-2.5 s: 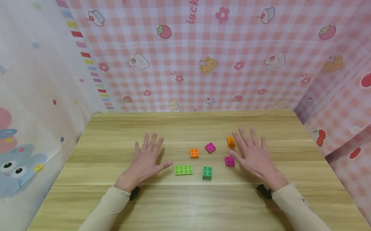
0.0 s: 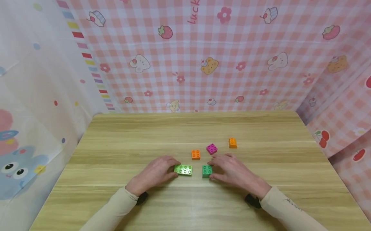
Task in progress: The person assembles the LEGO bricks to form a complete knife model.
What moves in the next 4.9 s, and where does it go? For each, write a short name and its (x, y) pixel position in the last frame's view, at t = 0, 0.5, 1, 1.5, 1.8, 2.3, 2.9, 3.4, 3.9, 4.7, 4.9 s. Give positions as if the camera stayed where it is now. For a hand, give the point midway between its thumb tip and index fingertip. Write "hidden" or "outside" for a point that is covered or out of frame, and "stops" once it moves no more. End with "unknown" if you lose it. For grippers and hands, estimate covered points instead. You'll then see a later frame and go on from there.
lime green 2x4 plate: (183, 170) (186, 167) (190, 166) (196, 167) (200, 166) (204, 166) (206, 168) (207, 168) (201, 168) (197, 168) (197, 168)
dark green square brick: (207, 171) (207, 171) (207, 171) (207, 172) (207, 172) (207, 173) (206, 174) (207, 174) (202, 174) (197, 174) (198, 175)
left hand: (178, 168) (180, 165) (185, 165) (190, 165) (194, 165) (198, 165) (200, 167) (201, 167) (198, 167) (194, 167) (194, 168)
right hand: (207, 168) (207, 165) (204, 163) (202, 163) (202, 164) (205, 164) (207, 166) (207, 167) (201, 167) stops

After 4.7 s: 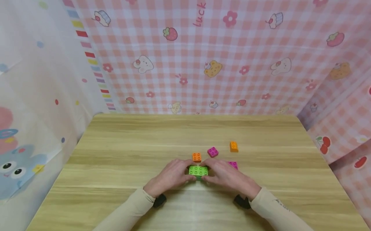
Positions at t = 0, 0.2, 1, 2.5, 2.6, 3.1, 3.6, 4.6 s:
orange square brick: (197, 157) (197, 157) (197, 157) (197, 157) (196, 157) (201, 156) (206, 157) (199, 168)
right hand: (199, 170) (200, 170) (200, 171) (194, 155) (194, 156) (199, 154) (203, 155) (197, 166)

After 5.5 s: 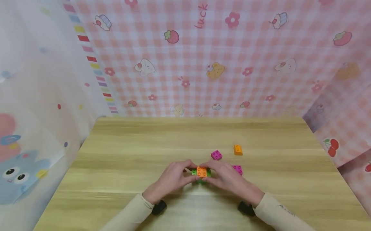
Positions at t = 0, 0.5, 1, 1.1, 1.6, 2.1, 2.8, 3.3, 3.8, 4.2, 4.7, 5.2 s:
magenta square brick: (216, 155) (216, 155) (217, 158) (217, 156) (207, 167) (204, 171) stops
right hand: (199, 171) (212, 155) (214, 156) (213, 154) (204, 165) (201, 169) (201, 171) (202, 169) (201, 169) (202, 168) (226, 162) (233, 166)

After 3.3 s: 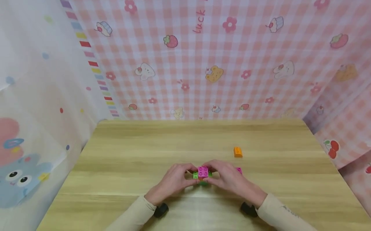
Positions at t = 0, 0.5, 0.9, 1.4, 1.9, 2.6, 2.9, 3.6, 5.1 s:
magenta square brick: (238, 171) (238, 171) (238, 171) (238, 171) (238, 172) (227, 164) (218, 163) (204, 170) (204, 171)
right hand: (202, 172) (201, 171) (202, 170) (225, 165) (233, 169) (223, 162) (215, 161) (202, 168) (208, 164)

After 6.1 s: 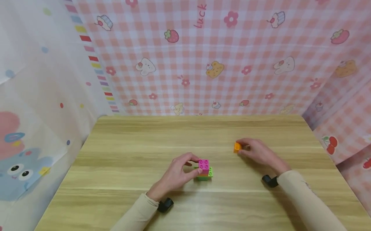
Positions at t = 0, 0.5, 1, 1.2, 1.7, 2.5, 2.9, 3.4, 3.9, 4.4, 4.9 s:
orange sloped brick: (237, 148) (235, 147) (230, 148) (228, 149) (219, 151) (208, 156) (204, 160) stops
right hand: (234, 145) (232, 144) (229, 146) (226, 146) (218, 149) (207, 154) (204, 157) (202, 159) stops

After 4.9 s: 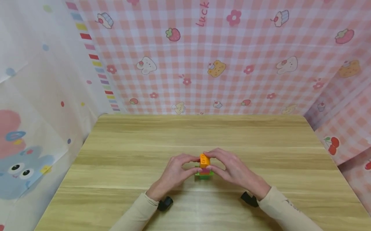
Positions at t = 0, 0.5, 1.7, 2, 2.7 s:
orange square brick: (205, 174) (204, 174) (204, 169) (204, 166) (205, 163)
magenta square brick: (205, 171) (204, 172) (204, 165) (205, 161) (205, 158)
magenta square brick: (205, 169) (204, 170) (204, 161) (205, 156) (204, 152)
orange sloped brick: (205, 160) (204, 162) (204, 152) (205, 147) (204, 146)
left hand: (199, 163) (200, 163) (193, 157) (189, 156) (185, 157)
right hand: (203, 160) (203, 161) (204, 151) (205, 146) (204, 146)

